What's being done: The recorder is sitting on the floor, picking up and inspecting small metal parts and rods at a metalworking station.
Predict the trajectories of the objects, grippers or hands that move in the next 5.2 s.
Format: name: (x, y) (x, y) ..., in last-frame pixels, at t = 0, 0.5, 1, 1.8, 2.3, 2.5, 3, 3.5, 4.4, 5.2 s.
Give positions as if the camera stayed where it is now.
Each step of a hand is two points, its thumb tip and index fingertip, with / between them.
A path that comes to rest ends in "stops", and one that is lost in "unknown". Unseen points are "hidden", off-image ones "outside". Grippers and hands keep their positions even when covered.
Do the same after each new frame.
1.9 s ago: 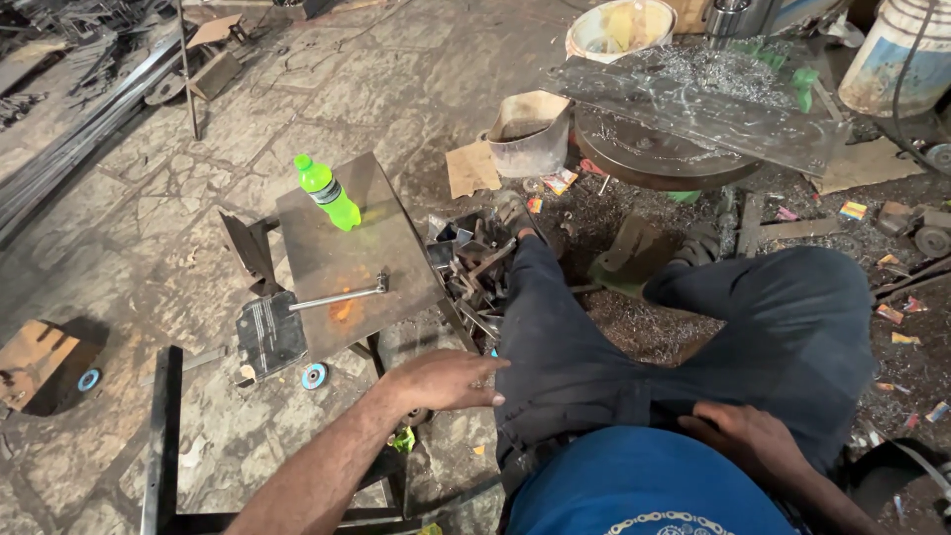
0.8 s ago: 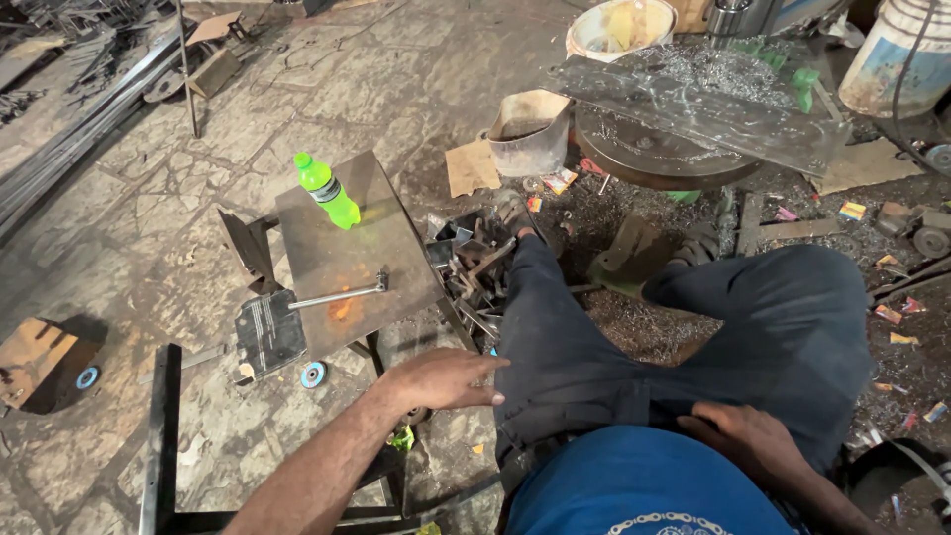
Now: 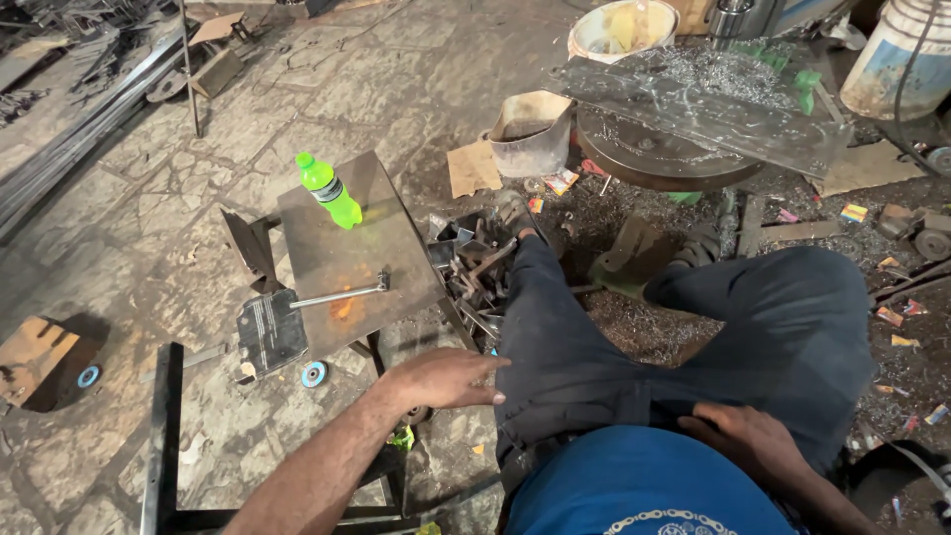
right hand: (687, 428)/(702, 425) (690, 436)/(699, 426) (694, 434)/(700, 411) (692, 433)/(694, 409) (716, 420)/(701, 411) (708, 436)/(698, 403) (718, 445)/(699, 408) (692, 437)/(689, 404) (707, 443)/(700, 416) (695, 438)/(693, 420)

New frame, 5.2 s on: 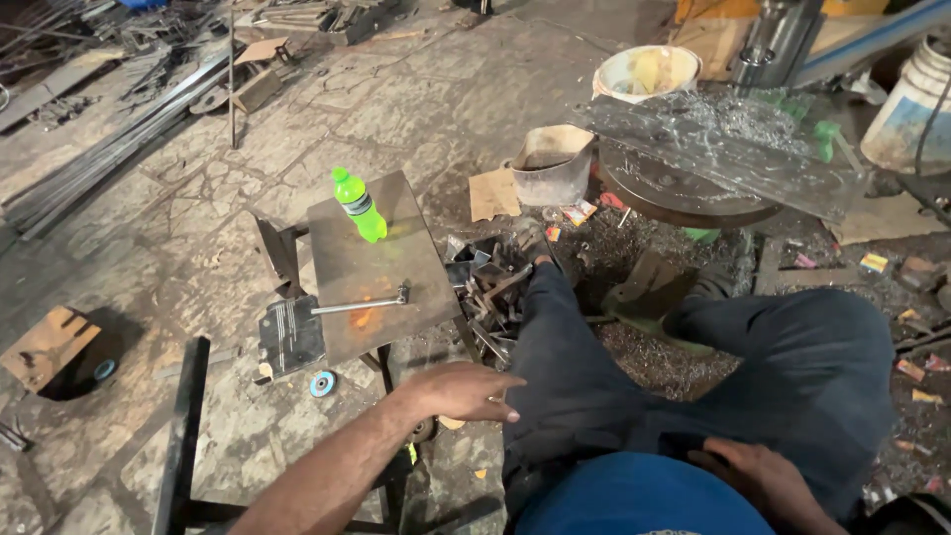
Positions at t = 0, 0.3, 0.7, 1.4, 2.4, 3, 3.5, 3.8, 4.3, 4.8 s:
left hand: (515, 419)/(522, 379) (514, 420)/(521, 378) (511, 415)/(518, 376) (514, 412)/(520, 373) (515, 411)/(523, 371) (513, 412)/(521, 372) (516, 413)/(523, 372) (516, 411)/(524, 369) (515, 412)/(523, 371) (518, 409)/(527, 345)
right hand: (710, 466)/(708, 448) (701, 461)/(708, 441) (695, 459)/(707, 451) (695, 452)/(708, 449) (694, 455)/(707, 448) (696, 453)/(710, 449) (698, 453)/(706, 445) (698, 451)/(709, 445) (709, 454)/(713, 428) (697, 458)/(705, 452)

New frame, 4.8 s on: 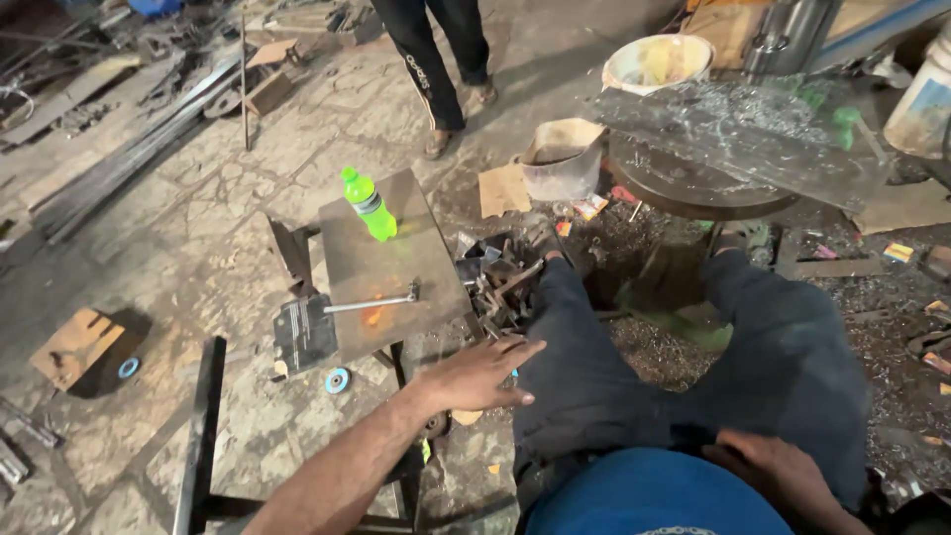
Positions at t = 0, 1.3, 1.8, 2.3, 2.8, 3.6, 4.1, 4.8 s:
left hand: (530, 406)/(539, 341) (532, 433)/(544, 400) (526, 422)/(534, 388) (517, 409)/(526, 370) (518, 413)/(526, 374) stops
right hand: (715, 459)/(724, 453) (723, 444)/(728, 424) (718, 444)/(725, 436) (720, 447)/(723, 417) (722, 451)/(729, 441) (751, 431)/(751, 429) (759, 437)/(756, 430) (760, 436)/(765, 438)

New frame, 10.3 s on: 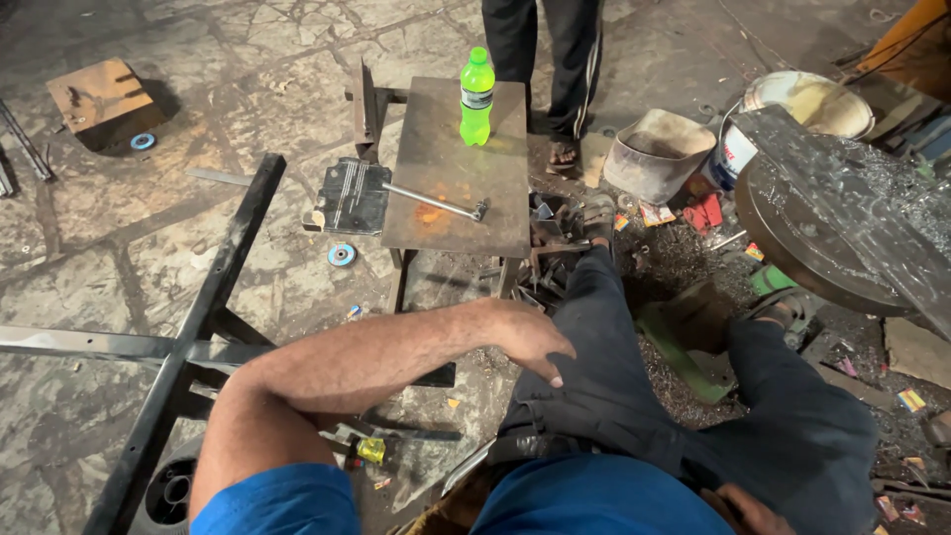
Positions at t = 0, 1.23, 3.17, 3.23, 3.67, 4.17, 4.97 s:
left hand: (557, 389)/(571, 354) (509, 397)/(524, 373) (521, 381)/(538, 350) (523, 382)/(540, 349) (515, 393)/(533, 361) stops
right hand: (712, 502)/(709, 497) (658, 484)/(657, 474) (647, 506)/(661, 501) (651, 498)/(664, 493) (647, 479)/(662, 487) (638, 480)/(651, 486) (657, 491)/(659, 485)

